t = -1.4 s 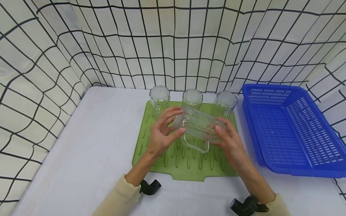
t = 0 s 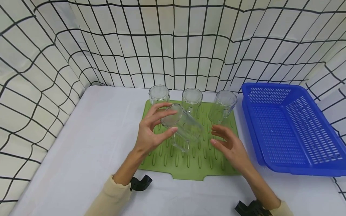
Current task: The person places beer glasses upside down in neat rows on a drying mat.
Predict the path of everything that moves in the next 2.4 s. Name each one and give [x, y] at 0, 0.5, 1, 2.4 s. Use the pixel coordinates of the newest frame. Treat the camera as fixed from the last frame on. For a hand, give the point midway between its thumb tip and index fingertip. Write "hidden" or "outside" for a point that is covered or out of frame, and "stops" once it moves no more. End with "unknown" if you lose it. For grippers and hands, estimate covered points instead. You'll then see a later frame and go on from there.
clear glass beer mug with handle: [182, 124] [178, 125] [176, 126] [173, 130]
left hand: [169, 121] [168, 121] [169, 124] [170, 128]
right hand: [205, 133] [206, 140] [208, 145] unknown

